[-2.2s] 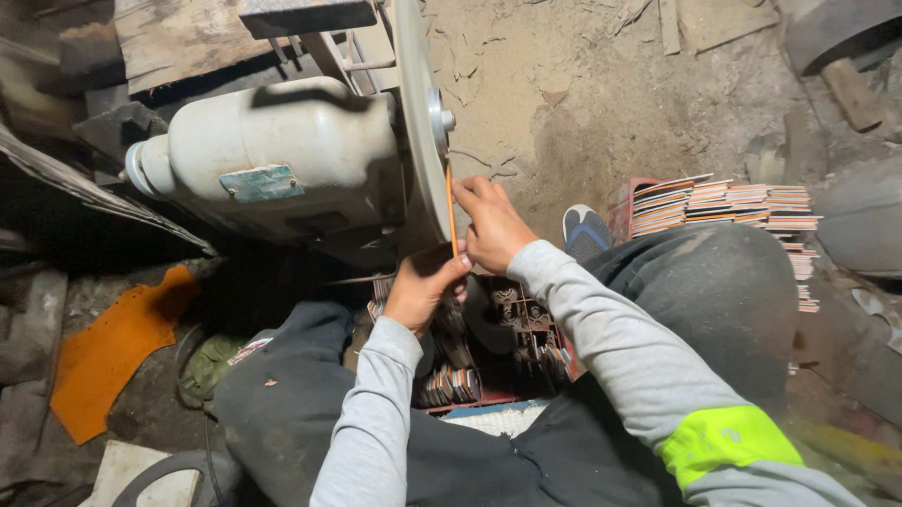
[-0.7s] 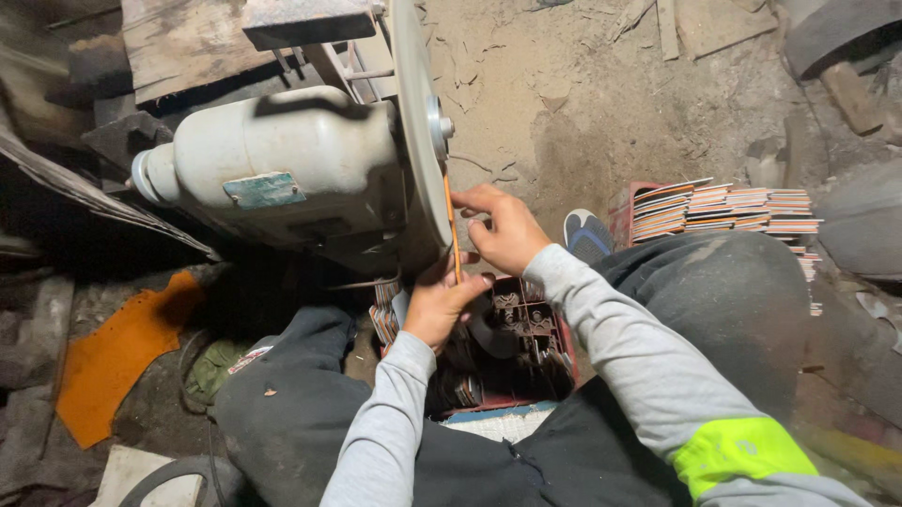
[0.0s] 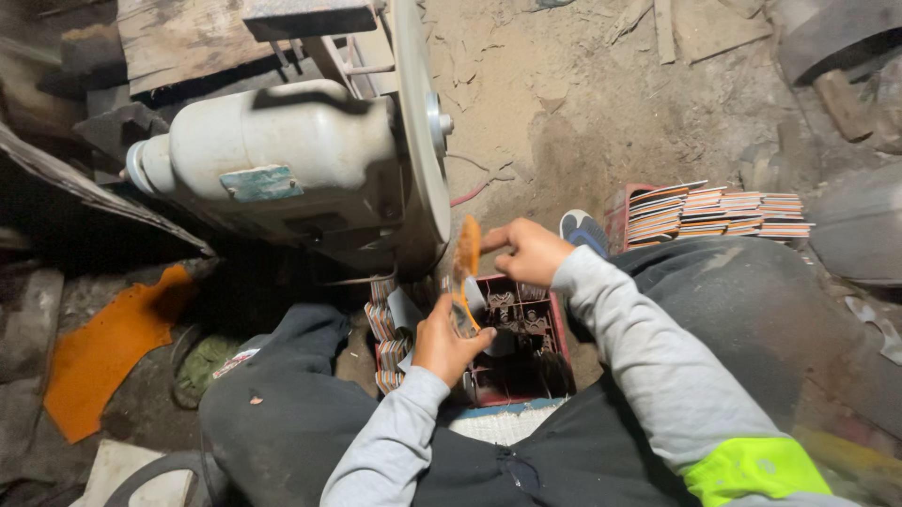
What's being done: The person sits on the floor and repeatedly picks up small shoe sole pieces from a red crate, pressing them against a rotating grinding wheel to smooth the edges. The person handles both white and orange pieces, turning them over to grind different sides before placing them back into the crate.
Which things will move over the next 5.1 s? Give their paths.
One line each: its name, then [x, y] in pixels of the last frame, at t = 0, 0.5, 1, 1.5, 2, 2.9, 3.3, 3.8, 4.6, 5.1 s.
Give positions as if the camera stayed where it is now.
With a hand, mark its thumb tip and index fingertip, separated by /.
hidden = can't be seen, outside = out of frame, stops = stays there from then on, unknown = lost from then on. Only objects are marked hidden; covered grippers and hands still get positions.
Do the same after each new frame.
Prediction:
curved orange sole piece: [465, 265] [456, 223] [455, 249] [457, 231] [463, 272] [455, 222] [459, 267] [495, 257] [452, 236] [464, 232]
left hand: [493, 330]/[465, 298] [486, 279]/[481, 259] [487, 311]/[481, 292] [489, 291]/[481, 257] [497, 329]/[476, 295] [483, 282]/[484, 257] [500, 327]/[476, 295] [492, 311]/[464, 268] [476, 298]/[469, 273] [483, 297]/[473, 269]
right hand: [502, 260]/[470, 246] [478, 219]/[454, 190] [479, 252]/[456, 227] [475, 229]/[460, 214] [489, 271]/[467, 260] [476, 225]/[454, 201] [487, 265]/[463, 247] [499, 238]/[493, 233] [479, 242]/[452, 214] [486, 239]/[467, 214]

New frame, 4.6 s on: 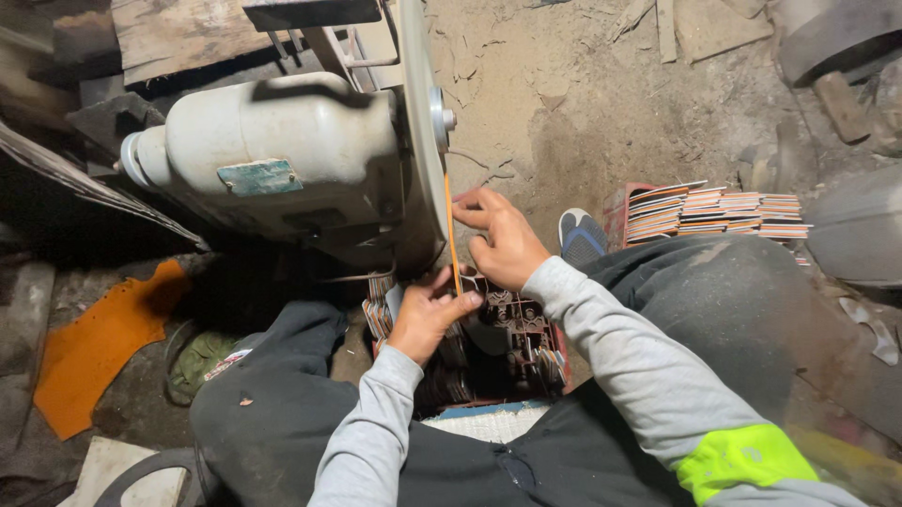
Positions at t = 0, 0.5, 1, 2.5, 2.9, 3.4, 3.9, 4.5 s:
curved orange sole piece: [452, 234] [465, 230] [453, 235] [470, 248] [455, 215] [463, 267] [453, 213] [481, 275]
left hand: [476, 297]/[469, 271] [483, 296]/[473, 268] [468, 300]/[468, 270] [485, 319]/[472, 288] [471, 272]/[473, 256] [479, 335]/[461, 303] [468, 268]/[469, 252] [520, 350]/[501, 327]
right hand: [480, 240]/[453, 212] [487, 237]/[468, 212] [473, 254]/[454, 218] [489, 252]/[474, 232] [474, 228]/[456, 190] [491, 281]/[465, 263] [471, 227]/[454, 192] [505, 323]/[484, 277]

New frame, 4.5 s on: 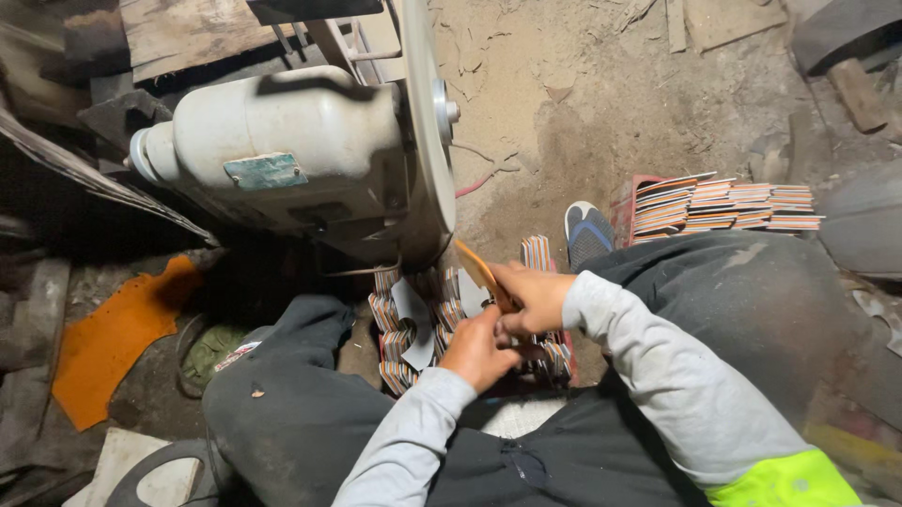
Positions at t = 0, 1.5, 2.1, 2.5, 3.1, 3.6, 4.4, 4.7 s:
curved orange sole piece: [482, 273] [468, 255] [455, 233] [471, 261] [460, 253] [461, 223] [470, 245] [455, 210]
left hand: [522, 349]/[503, 325] [482, 310]/[463, 278] [471, 291]/[477, 273] [488, 311]/[483, 290] [476, 311]/[480, 297] [474, 284]/[478, 277] [490, 296]/[489, 278] [471, 266]/[479, 253]
right hand: [506, 321]/[485, 275] [506, 255]/[479, 244] [482, 241]/[455, 212] [497, 241]/[473, 225] [489, 245]/[464, 224] [479, 223]/[459, 197] [497, 235]/[474, 220] [484, 221]/[454, 187]

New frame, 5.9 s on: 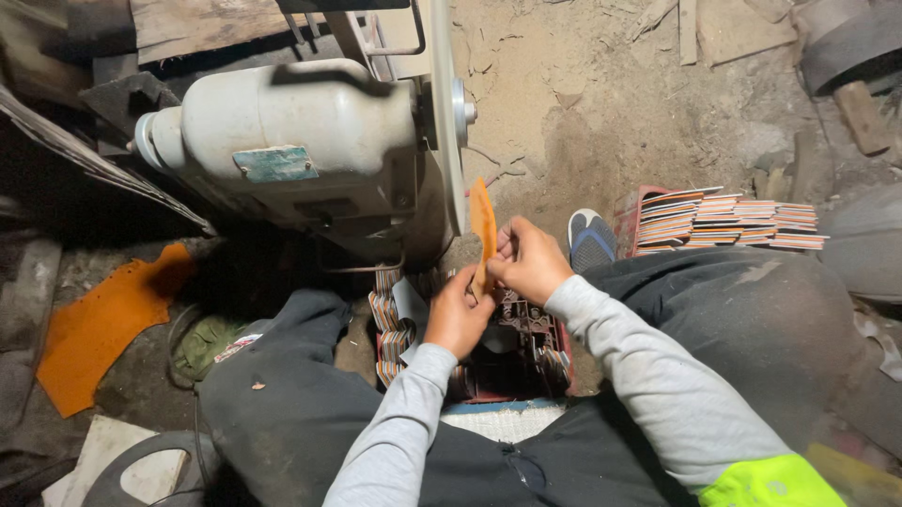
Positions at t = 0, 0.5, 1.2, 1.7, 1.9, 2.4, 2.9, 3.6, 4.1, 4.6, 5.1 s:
curved orange sole piece: [485, 237] [467, 207] [488, 283] [452, 282] [380, 302] [419, 301] [416, 301] [408, 295] stops
curved white sole piece: [499, 334] [499, 334] [499, 334] [499, 334] [499, 334] [485, 295] [473, 302] hidden hidden hidden hidden
left hand: [494, 295]/[479, 264] [479, 253]/[483, 242] [464, 338]/[460, 301] [455, 330]/[440, 306] [409, 336]/[387, 327] [438, 340]/[416, 324] [440, 330]/[413, 323] [490, 338]/[511, 331] [489, 269]/[491, 259] [486, 289]/[486, 274] [494, 292]/[491, 271]
right hand: [491, 260]/[502, 246] [490, 212]/[471, 179] [517, 277]/[505, 272] [466, 277]/[473, 281] [487, 281]/[503, 272] [493, 339]/[498, 314] [496, 337]/[497, 322] [523, 263]/[517, 250] [486, 218]/[476, 180] [491, 232]/[470, 196] [497, 233]/[479, 198]

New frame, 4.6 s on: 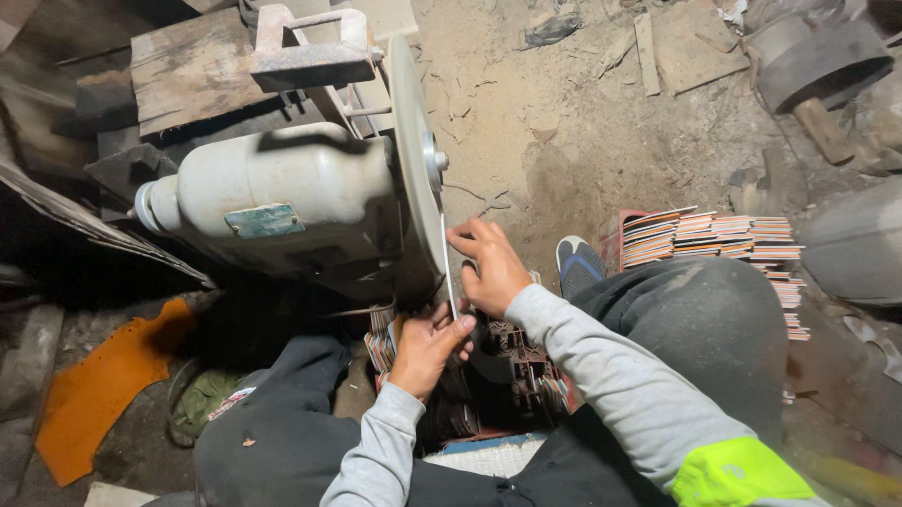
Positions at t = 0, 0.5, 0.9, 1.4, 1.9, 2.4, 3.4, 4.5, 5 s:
curved white sole piece: [448, 268] [449, 273] [431, 286] [437, 269] [436, 282] [428, 278] [445, 271] [454, 286] [489, 311]
left hand: [470, 323]/[469, 308] [478, 325]/[475, 304] [473, 340]/[467, 311] [476, 321]/[472, 295] [475, 333]/[471, 307] [463, 327]/[467, 315] [462, 320]/[466, 314] [479, 344]/[477, 319] [488, 353]/[451, 314]
right hand: [470, 268]/[448, 236] [475, 269]/[456, 237] [475, 288]/[450, 255] [469, 269]/[447, 231] [479, 287]/[457, 248] [469, 284]/[448, 243] [469, 281]/[449, 237] [483, 302]/[453, 259] [520, 289]/[499, 266]

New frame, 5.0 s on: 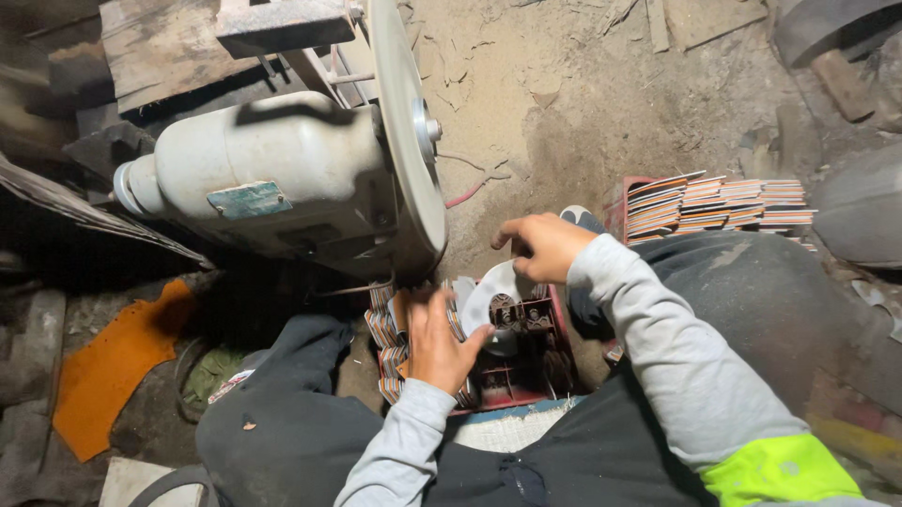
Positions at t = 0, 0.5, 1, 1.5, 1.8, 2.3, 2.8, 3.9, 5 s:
curved white sole piece: [489, 289] [460, 247] [446, 236] [467, 267] [449, 229] [460, 267] [447, 232] [451, 266] [460, 286]
left hand: [489, 331]/[450, 293] [494, 300]/[475, 266] [472, 286]/[465, 260] [487, 328]/[459, 284] [475, 281]/[468, 250] [493, 326]/[474, 284] [471, 282]/[472, 269] [484, 327]/[475, 289] [486, 347]/[456, 300]
right hand: [521, 265]/[499, 242] [479, 230]/[455, 212] [474, 240]/[444, 204] [493, 254]/[473, 247] [467, 227]/[445, 200] [482, 259]/[460, 247] [462, 229]/[443, 207] [472, 267]/[450, 253] [486, 284]/[465, 264]

